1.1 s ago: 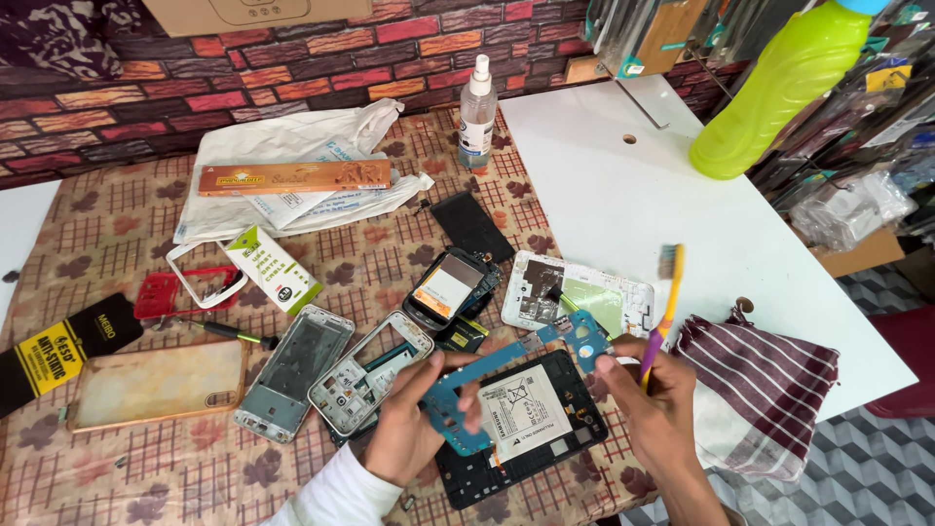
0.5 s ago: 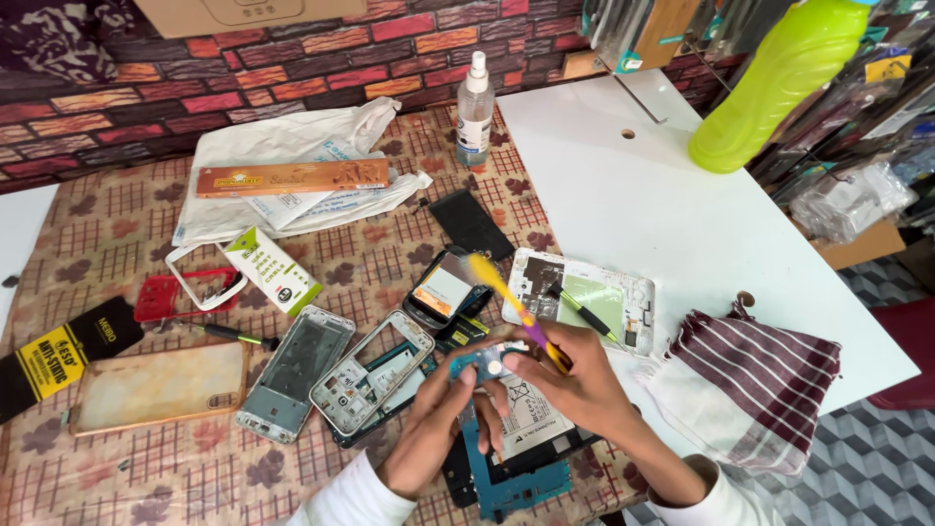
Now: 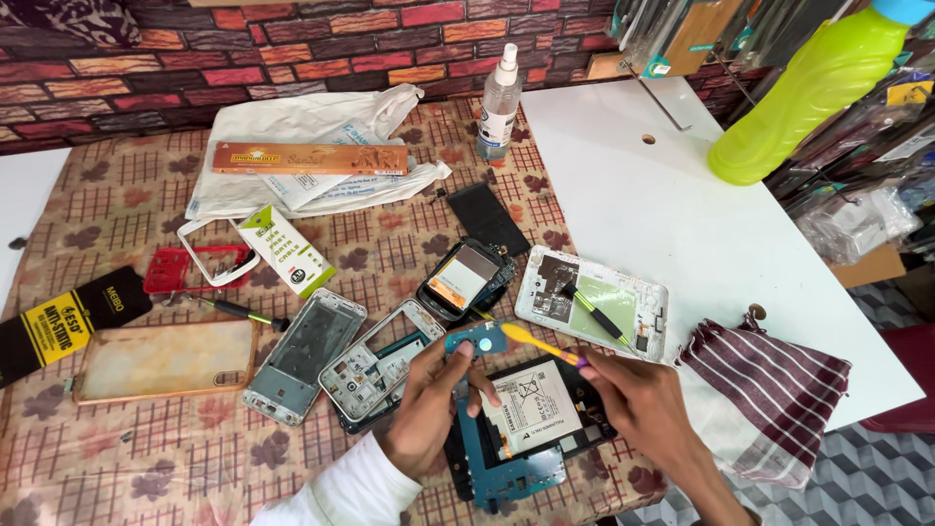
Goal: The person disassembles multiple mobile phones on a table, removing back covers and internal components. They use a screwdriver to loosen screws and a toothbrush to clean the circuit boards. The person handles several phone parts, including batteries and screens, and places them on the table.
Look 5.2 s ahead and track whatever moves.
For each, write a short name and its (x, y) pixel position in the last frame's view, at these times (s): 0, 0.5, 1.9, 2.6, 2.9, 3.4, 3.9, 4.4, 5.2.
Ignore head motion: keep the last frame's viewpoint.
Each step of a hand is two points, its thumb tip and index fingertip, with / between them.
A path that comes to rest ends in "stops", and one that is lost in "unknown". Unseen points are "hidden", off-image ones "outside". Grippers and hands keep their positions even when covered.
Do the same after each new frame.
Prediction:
blue circuit board: (470, 424) (471, 434) (380, 397) (538, 364) (539, 357) (508, 338) (503, 338) (515, 330) (514, 337)
yellow and purple toothbrush: (562, 354) (543, 356) (481, 458) (679, 291) (651, 259) (524, 389) (563, 347) (586, 338) (602, 331)
left hand: (463, 343)/(492, 336) (478, 352)/(503, 353) (364, 345)/(391, 425) (454, 347)/(511, 342) (503, 383)/(529, 362) (458, 339)/(509, 351) (463, 350)/(502, 342) (476, 354)/(512, 341) (482, 361)/(516, 353)
right hand: (598, 376)/(585, 352) (582, 380)/(571, 359) (492, 481)/(469, 476) (613, 356)/(652, 361) (599, 323)/(635, 323) (551, 415)/(550, 415) (579, 386)/(581, 363) (606, 380)/(614, 356) (622, 373)/(628, 351)

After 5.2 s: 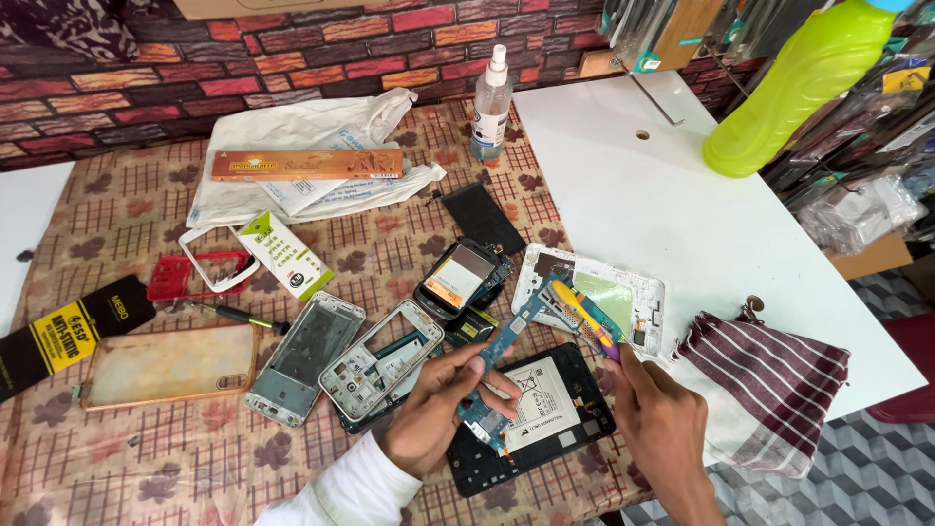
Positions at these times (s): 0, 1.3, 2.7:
blue circuit board: (508, 335) (488, 300) (506, 313)
yellow and purple toothbrush: (596, 327) (521, 425) (532, 429)
left hand: (477, 359)/(511, 351) (456, 349)/(484, 334) (474, 365)/(497, 346)
right hand: (617, 368)/(623, 346) (544, 450)/(545, 418) (557, 447)/(556, 414)

